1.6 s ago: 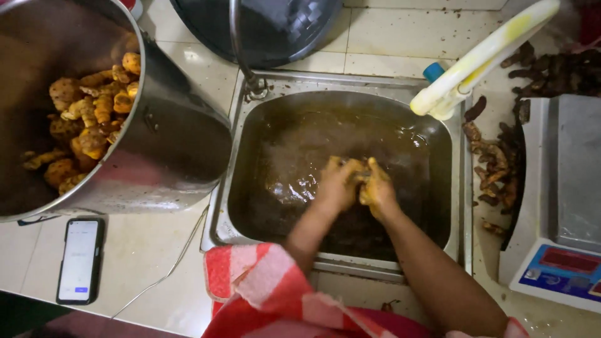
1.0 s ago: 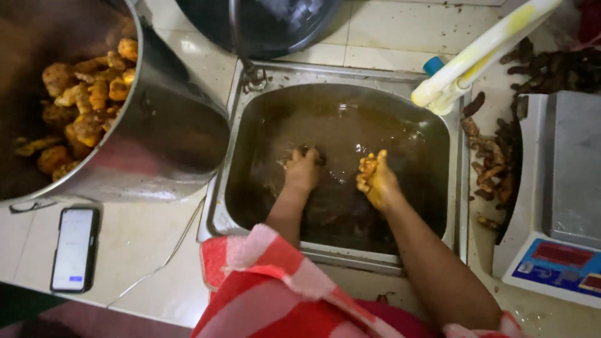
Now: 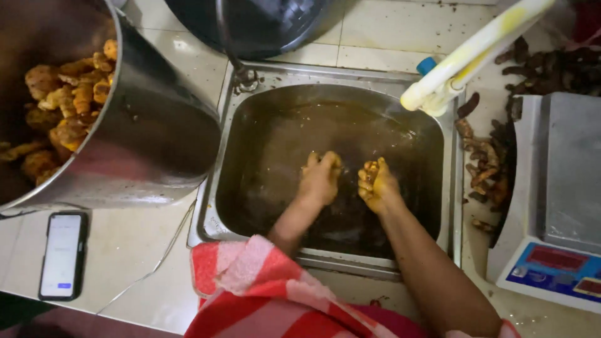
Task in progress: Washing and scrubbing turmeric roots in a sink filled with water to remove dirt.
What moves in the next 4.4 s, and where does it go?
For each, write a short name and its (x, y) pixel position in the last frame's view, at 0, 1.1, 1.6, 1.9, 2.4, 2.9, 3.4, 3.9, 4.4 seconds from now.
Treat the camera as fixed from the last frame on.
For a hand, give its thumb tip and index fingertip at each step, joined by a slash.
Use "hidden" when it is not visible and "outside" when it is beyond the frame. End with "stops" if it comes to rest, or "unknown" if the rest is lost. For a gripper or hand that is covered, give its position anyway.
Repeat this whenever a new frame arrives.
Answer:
small turmeric root piece: (372, 170) (363, 182) (372, 170) (364, 185) (361, 180) (358, 174) (357, 173) stops
steel wool scrubber: (338, 168) (354, 170) (325, 153) (360, 172) (360, 179) (329, 150) (361, 173) hidden hidden
left hand: (335, 173)/(336, 167) (354, 171)/(354, 157) (324, 158)/(326, 149) (357, 174)/(364, 167) (371, 185)/(368, 173) (343, 150)/(335, 146) (371, 183)/(367, 169) (367, 178)/(361, 168) (357, 159)/(348, 157)
right hand: (381, 158)/(367, 166) (370, 159)/(363, 178) (374, 157)/(373, 170) (367, 160)/(362, 173) (362, 151)/(361, 165) (361, 161)/(358, 171) (352, 170)/(350, 182) (360, 161)/(361, 179) (358, 160)/(356, 182)

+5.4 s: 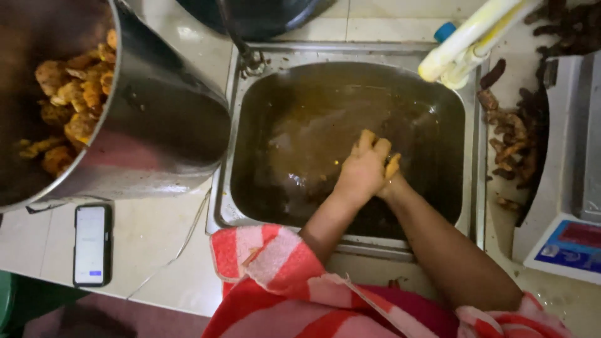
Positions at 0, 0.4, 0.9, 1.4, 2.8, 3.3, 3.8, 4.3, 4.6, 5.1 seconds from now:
steel wool scrubber: (383, 160) (357, 154) (331, 149) (311, 144) hidden hidden (343, 150) (397, 160) (345, 116) (376, 148)
left hand: (396, 160)/(384, 151) (366, 134)/(357, 129) (385, 146)/(376, 140) (319, 150)/(309, 142) (400, 167)/(390, 150) (406, 170)/(393, 158) (354, 159)/(340, 148) (397, 172)/(390, 156) (355, 123)/(339, 108) (379, 156)/(372, 139)
right hand: (376, 135)/(372, 150) (387, 131)/(379, 147) (387, 137)/(379, 152) (386, 132)/(381, 139) (382, 143)/(374, 146) (398, 140)/(390, 139) (384, 144)/(378, 146) (377, 143)/(377, 151) (375, 136)/(359, 129) (379, 140)/(373, 142)

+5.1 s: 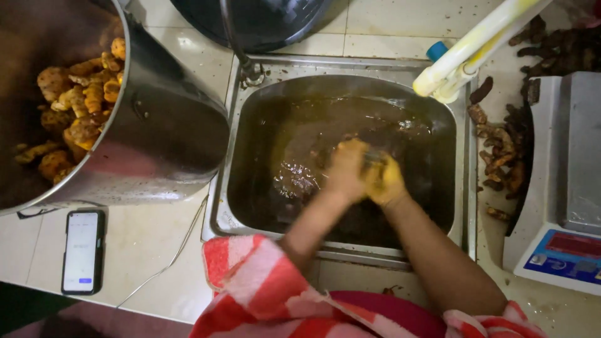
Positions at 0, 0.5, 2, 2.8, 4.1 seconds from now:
steel wool scrubber: (372, 159) (373, 169) hidden (351, 131) hidden
left hand: (374, 167)/(368, 150) (376, 180)/(369, 161) (391, 154)/(366, 144) (360, 131)/(349, 126) (353, 132)/(345, 133)
right hand: (374, 152)/(369, 153) (379, 153)/(372, 164) (371, 146)/(363, 154) (370, 138)/(362, 156) (370, 152)/(357, 153)

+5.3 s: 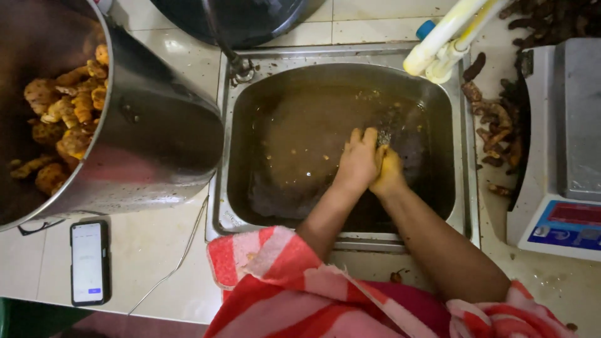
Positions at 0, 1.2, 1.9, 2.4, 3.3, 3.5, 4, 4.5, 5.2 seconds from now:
small turmeric root piece: hidden (356, 168) hidden hidden (367, 153) (366, 169) (366, 165) (366, 160) (370, 152)
steel wool scrubber: (381, 140) (347, 150) (372, 151) (371, 149) (360, 144) (362, 145) (367, 145) (373, 145) (354, 150)
left hand: (383, 148)/(373, 138) (356, 156)/(353, 143) (395, 152)/(375, 144) (390, 157)/(366, 137) (360, 127)/(345, 130) (371, 133)/(360, 131) (379, 147)/(368, 142) (368, 134)/(354, 134) (359, 151)/(354, 144)
right hand: (382, 141)/(372, 136) (365, 135)/(352, 161) (363, 136)/(355, 148) (378, 134)/(367, 147) (378, 132)/(366, 148) (368, 140)/(366, 150) (368, 131)/(356, 150) (361, 143)/(367, 139) (388, 131)/(371, 144)

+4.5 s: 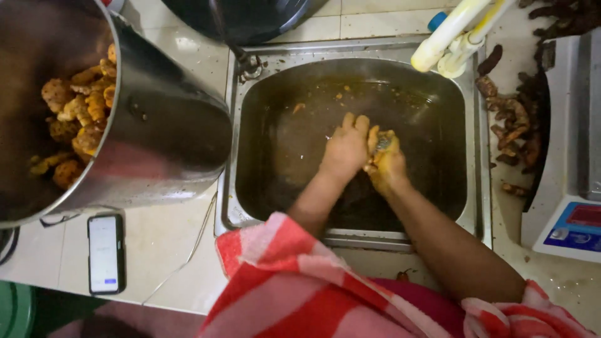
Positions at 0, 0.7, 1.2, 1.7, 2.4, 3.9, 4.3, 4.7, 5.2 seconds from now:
small turmeric root piece: (375, 158) (379, 150) (375, 151) (372, 152) (359, 149) (380, 145) (381, 146) (374, 141) (358, 144)
steel wool scrubber: (381, 143) (362, 148) (344, 140) (337, 149) hidden hidden hidden hidden hidden
thin bent metal wire: (189, 262) (189, 262) (189, 262) (189, 262) (181, 268) (295, 199) (290, 192) (283, 189) (278, 198)
left hand: (376, 131)/(362, 131) (367, 149)/(363, 142) (349, 143)/(347, 138) (343, 151)/(337, 142) (216, 208)/(199, 203) (359, 158)/(365, 152) (359, 161)/(363, 157) (331, 151)/(333, 151) (328, 158)/(330, 145)
right hand: (369, 141)/(376, 137) (397, 128)/(380, 142) (394, 127)/(370, 147) (392, 130)/(371, 145) (363, 131)/(352, 137) (359, 151)/(374, 140) (360, 155)/(372, 143) (360, 141)/(370, 125) (367, 146)/(349, 125)

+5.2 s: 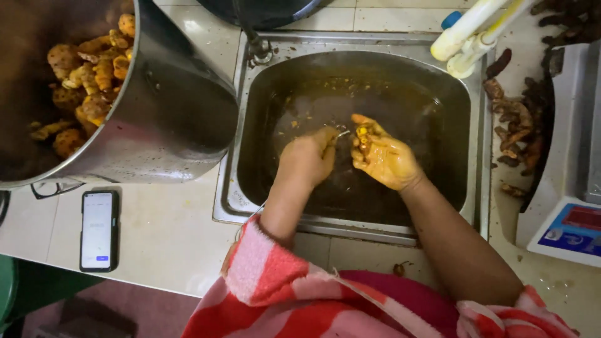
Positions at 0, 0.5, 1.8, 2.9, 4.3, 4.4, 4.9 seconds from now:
left hand: (332, 148)/(335, 136) (348, 154)/(352, 147) (345, 152)/(356, 146) (341, 146)/(345, 138) (350, 148)/(360, 143) (350, 147)/(359, 142) (351, 140)/(356, 145)
right hand: (372, 140)/(355, 118) (352, 147)/(352, 128) (355, 141)/(359, 135) (362, 138)/(366, 124) (364, 142)/(358, 133) (363, 147)/(357, 133) (349, 151)/(356, 131)

